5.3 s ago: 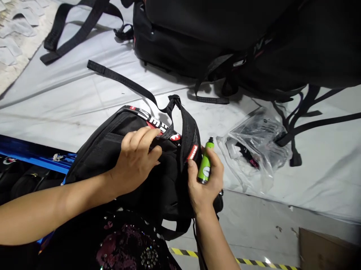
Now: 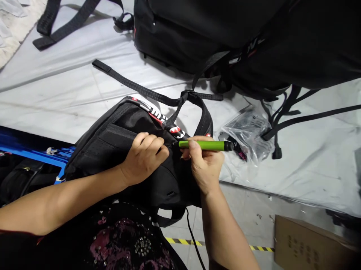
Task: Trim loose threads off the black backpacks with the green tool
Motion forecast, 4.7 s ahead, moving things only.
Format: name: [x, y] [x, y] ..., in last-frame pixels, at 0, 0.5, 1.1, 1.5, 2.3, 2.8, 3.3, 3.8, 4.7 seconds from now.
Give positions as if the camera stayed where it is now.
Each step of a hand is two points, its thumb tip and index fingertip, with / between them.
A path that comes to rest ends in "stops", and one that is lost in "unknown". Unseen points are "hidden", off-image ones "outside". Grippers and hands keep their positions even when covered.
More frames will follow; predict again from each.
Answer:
green thread-trimming tool: [204, 145] [188, 137] [189, 138] [186, 136] [201, 149] [200, 152] [202, 151] [223, 158] [195, 136]
black shark-print backpack: [141, 164] [138, 161] [137, 159] [137, 159] [138, 157] stops
left hand: [160, 148]/[164, 150] [159, 146]/[163, 146] [158, 148]/[163, 145] [157, 148]/[163, 146] [159, 149]/[162, 145] [162, 151]/[163, 147] [163, 152]/[162, 148] [168, 153]/[162, 146] [166, 154]/[163, 147]
right hand: [189, 139]/[185, 144] [172, 139]/[173, 141] [175, 137]/[177, 139] [173, 136]/[175, 141] [186, 146]/[186, 142] [183, 151]/[183, 147] [185, 147]/[184, 146] [205, 150]/[207, 137] [177, 141]/[185, 126]

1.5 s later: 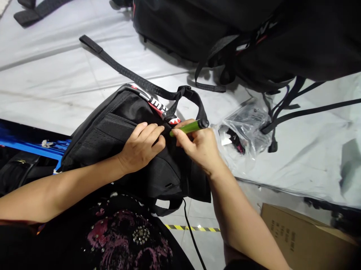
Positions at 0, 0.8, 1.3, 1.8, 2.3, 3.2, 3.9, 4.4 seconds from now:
green thread-trimming tool: [188, 128] [203, 142] [202, 144] [205, 143] [226, 151] [197, 128] [222, 137] [187, 133]
left hand: [158, 141]/[164, 139] [159, 141]/[162, 137] [163, 144]/[163, 139] [164, 145]/[163, 140] [169, 146]/[163, 139] [167, 146]/[163, 140] [167, 146]/[164, 140] [164, 143]/[163, 142]
right hand: [175, 128]/[176, 133] [188, 139]/[188, 135] [185, 143]/[184, 140] [187, 140]/[186, 139] [208, 142]/[211, 129] [178, 134]/[188, 118] [208, 133]/[213, 122] [172, 137]/[172, 136]

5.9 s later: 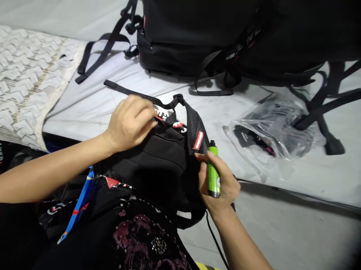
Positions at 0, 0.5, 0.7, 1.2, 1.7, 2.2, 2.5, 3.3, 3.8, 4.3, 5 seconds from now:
green thread-trimming tool: [213, 170] [168, 155] [164, 171] [169, 154] [168, 142] [168, 146] [164, 144] [164, 144] [164, 145] [151, 149] [148, 144]
black shark-print backpack: [153, 165] [155, 176] [150, 170] [150, 167] [152, 164] [153, 164] [152, 165] [149, 164] [148, 164] [153, 168] [156, 170]
left hand: [157, 123]/[160, 113] [151, 143]/[149, 135] [151, 135]/[167, 101] [153, 135]/[176, 103] [151, 130]/[164, 99] [149, 130]/[164, 102] [149, 129]/[164, 102] [148, 130]/[163, 103] [148, 130]/[163, 104] [133, 140]/[151, 101] [125, 128]/[148, 104]
right hand: [199, 163]/[206, 150] [161, 153]/[159, 145] [159, 164]/[154, 159] [160, 160]/[160, 140] [163, 148]/[156, 141] [162, 147]/[153, 139] [163, 148]/[152, 140] [158, 146]/[153, 139] [158, 145]/[153, 139] [148, 150]/[142, 144] [143, 145]/[138, 138]

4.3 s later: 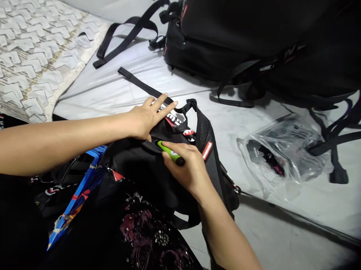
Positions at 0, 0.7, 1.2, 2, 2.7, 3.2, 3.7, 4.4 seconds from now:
green thread-trimming tool: [170, 152] [165, 146] [160, 143] [159, 143] [161, 143] [158, 144] [159, 145] [157, 142]
left hand: [148, 139]/[176, 102] [143, 125]/[173, 104] [140, 127]/[170, 102] [142, 130]/[170, 102] [142, 127]/[168, 106] stops
right hand: [167, 153]/[161, 145] [160, 146]/[156, 138] [155, 144]/[149, 135] [153, 143]/[148, 135] [155, 144]/[150, 135] [152, 142]/[148, 134] [153, 144]/[147, 136] [151, 142]/[146, 134]

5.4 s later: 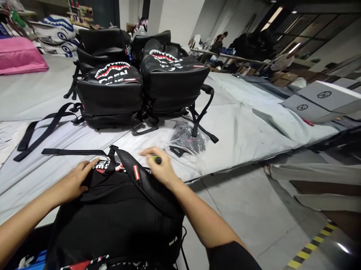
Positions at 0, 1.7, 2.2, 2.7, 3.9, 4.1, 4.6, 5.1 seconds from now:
green thread-trimming tool: [156, 158] hidden [194, 162] [186, 161] [105, 189] [102, 189] [85, 190] [145, 170]
black shark-print backpack: [116, 214] [114, 215] [117, 217] [122, 219] [116, 222] [116, 222] [116, 221] [115, 227]
black and pink tag: hidden hidden [175, 152] [166, 161] hidden hidden hidden hidden
right hand: [147, 157]/[140, 156] [177, 159]/[180, 155] [176, 160]/[178, 156] [171, 162]/[169, 160] [107, 187]/[103, 192] [105, 188]/[102, 193] [82, 191]/[80, 192] [130, 181]/[129, 183]

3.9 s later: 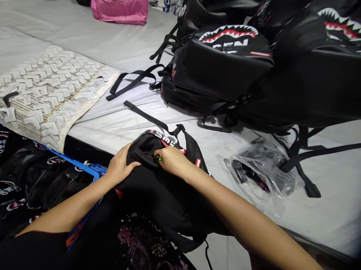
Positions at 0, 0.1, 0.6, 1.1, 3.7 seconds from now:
green thread-trimming tool: [159, 158] [157, 156] [144, 149] [212, 168] [173, 191]
black shark-print backpack: [164, 191] [163, 191] [162, 190] [162, 195] [167, 108]
left hand: [139, 159]/[131, 142] [139, 160]/[133, 144] [138, 159]/[133, 144] [140, 157]/[138, 145] [69, 188]/[67, 190]
right hand: [162, 157]/[155, 159] [161, 157]/[155, 159] [143, 148]/[139, 148] [190, 167]/[184, 168] [163, 197]/[164, 181]

